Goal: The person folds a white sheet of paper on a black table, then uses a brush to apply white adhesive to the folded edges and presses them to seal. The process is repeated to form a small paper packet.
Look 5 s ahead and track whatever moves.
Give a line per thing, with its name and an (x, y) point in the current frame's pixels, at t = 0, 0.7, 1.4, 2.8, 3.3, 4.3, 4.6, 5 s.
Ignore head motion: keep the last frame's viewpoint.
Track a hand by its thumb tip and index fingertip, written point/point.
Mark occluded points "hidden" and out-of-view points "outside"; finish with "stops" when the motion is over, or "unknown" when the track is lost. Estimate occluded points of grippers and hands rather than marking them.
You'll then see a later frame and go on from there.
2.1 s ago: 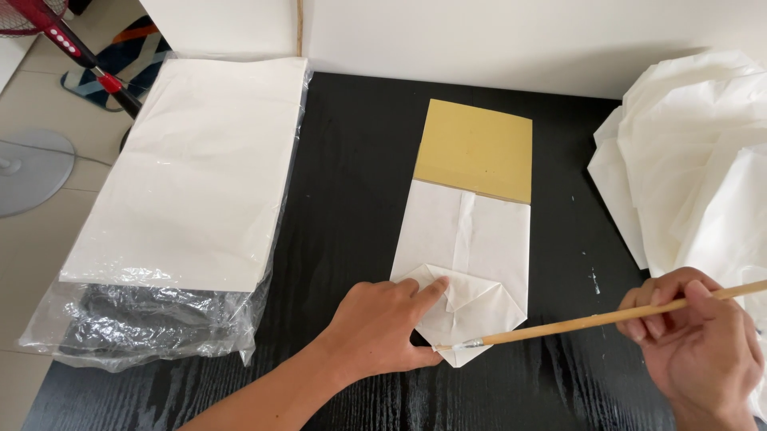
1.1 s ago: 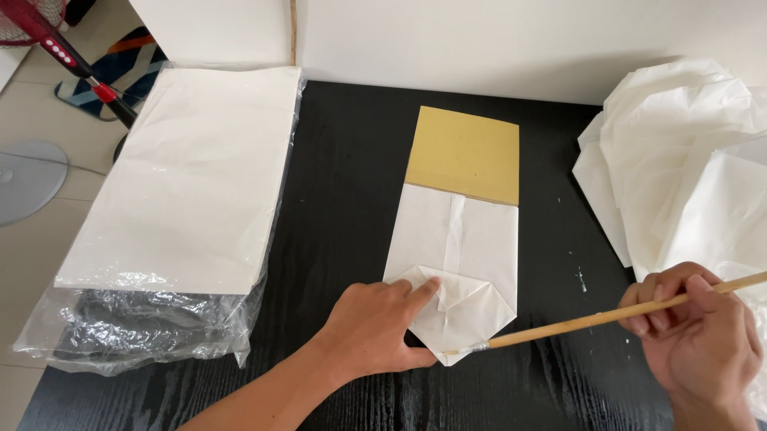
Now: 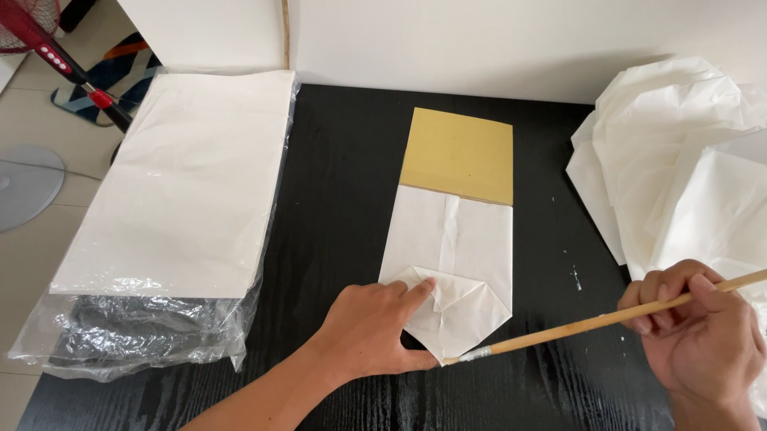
wooden glue brush: (611, 318) (591, 304) (593, 304) (609, 304) (608, 303) (615, 305) stops
right hand: (692, 282)/(668, 307) (655, 270)/(640, 292) (659, 262)/(640, 292) (673, 268)/(652, 296) (671, 268)/(654, 297) (671, 273)/(655, 302) (683, 272)/(664, 301) (677, 273)/(658, 302)

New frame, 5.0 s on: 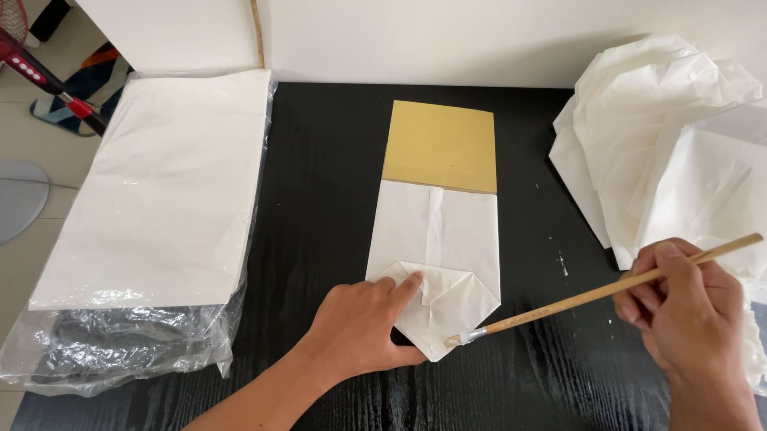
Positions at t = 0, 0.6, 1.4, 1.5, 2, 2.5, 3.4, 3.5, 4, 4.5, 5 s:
wooden glue brush: (604, 291) (616, 305) (617, 305) (618, 303) (621, 302) (618, 300) (608, 321) (606, 328) (605, 329) (603, 357) (604, 340)
right hand: (658, 254)/(640, 285) (695, 264)/(668, 297) (701, 261)/(670, 295) (703, 263)/(673, 293) (709, 259)/(681, 291) (706, 260)/(676, 291) (689, 292)/(670, 315) (696, 298)/(674, 323) (694, 307)/(662, 330) (723, 342)/(674, 360) (704, 332)/(693, 343)

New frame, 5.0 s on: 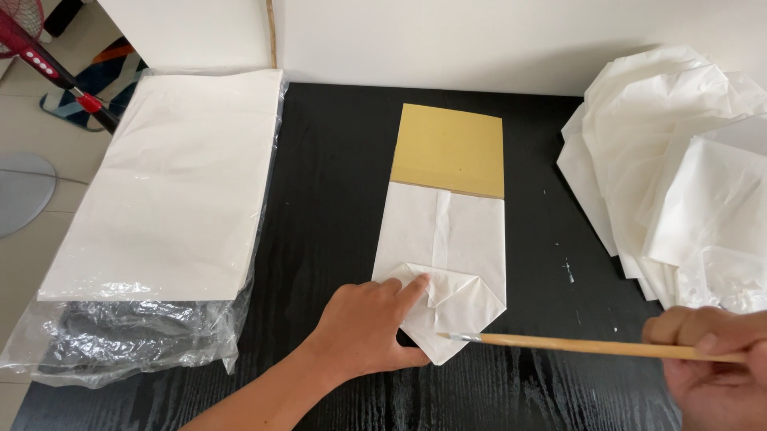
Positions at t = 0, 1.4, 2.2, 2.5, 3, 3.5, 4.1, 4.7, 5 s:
wooden glue brush: (611, 347) (600, 328) (606, 331) (599, 328) (590, 325) (592, 327) (588, 326) (594, 328) (578, 326)
right hand: (713, 342)/(702, 353) (682, 318)/(662, 328) (703, 315)/(688, 331) (667, 317)/(649, 333) (660, 315)/(641, 326) (666, 320)/(648, 330) (654, 321)/(636, 331) (670, 325)/(649, 333) (641, 318)/(619, 330)

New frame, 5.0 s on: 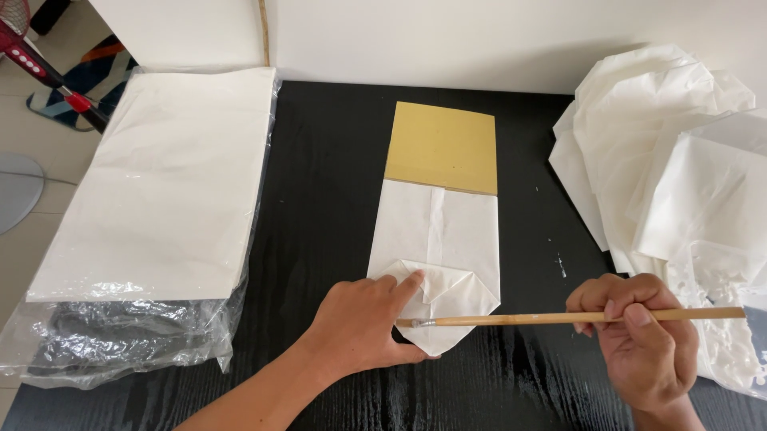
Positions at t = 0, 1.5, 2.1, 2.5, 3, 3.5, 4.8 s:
wooden glue brush: (572, 317) (610, 331) (591, 321) (609, 331) (589, 321) (595, 309) (594, 321)
right hand: (632, 308)/(612, 321) (698, 325)/(688, 333) (670, 311)/(653, 323) (704, 312)/(691, 327) (655, 307)/(639, 319) (673, 291)/(669, 304) (678, 295)/(673, 311)

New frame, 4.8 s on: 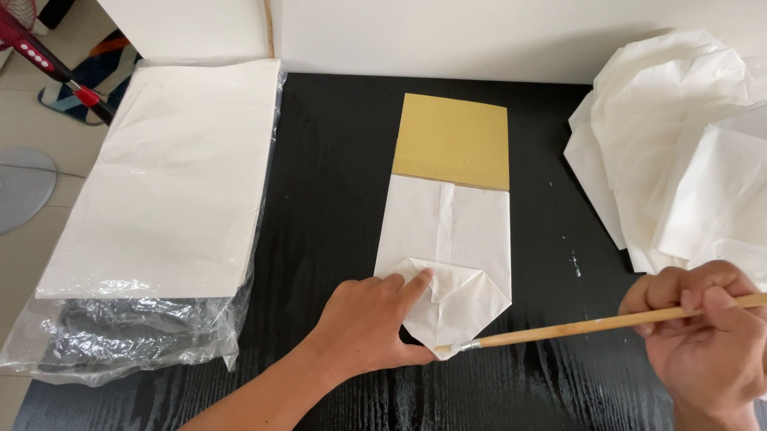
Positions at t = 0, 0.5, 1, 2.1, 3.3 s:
wooden glue brush: (609, 323) (719, 357) outside outside outside
left hand: (440, 360)/(427, 273) (444, 357)/(424, 272) (442, 354)/(425, 271) (431, 321)/(418, 263) (420, 294)/(406, 269)

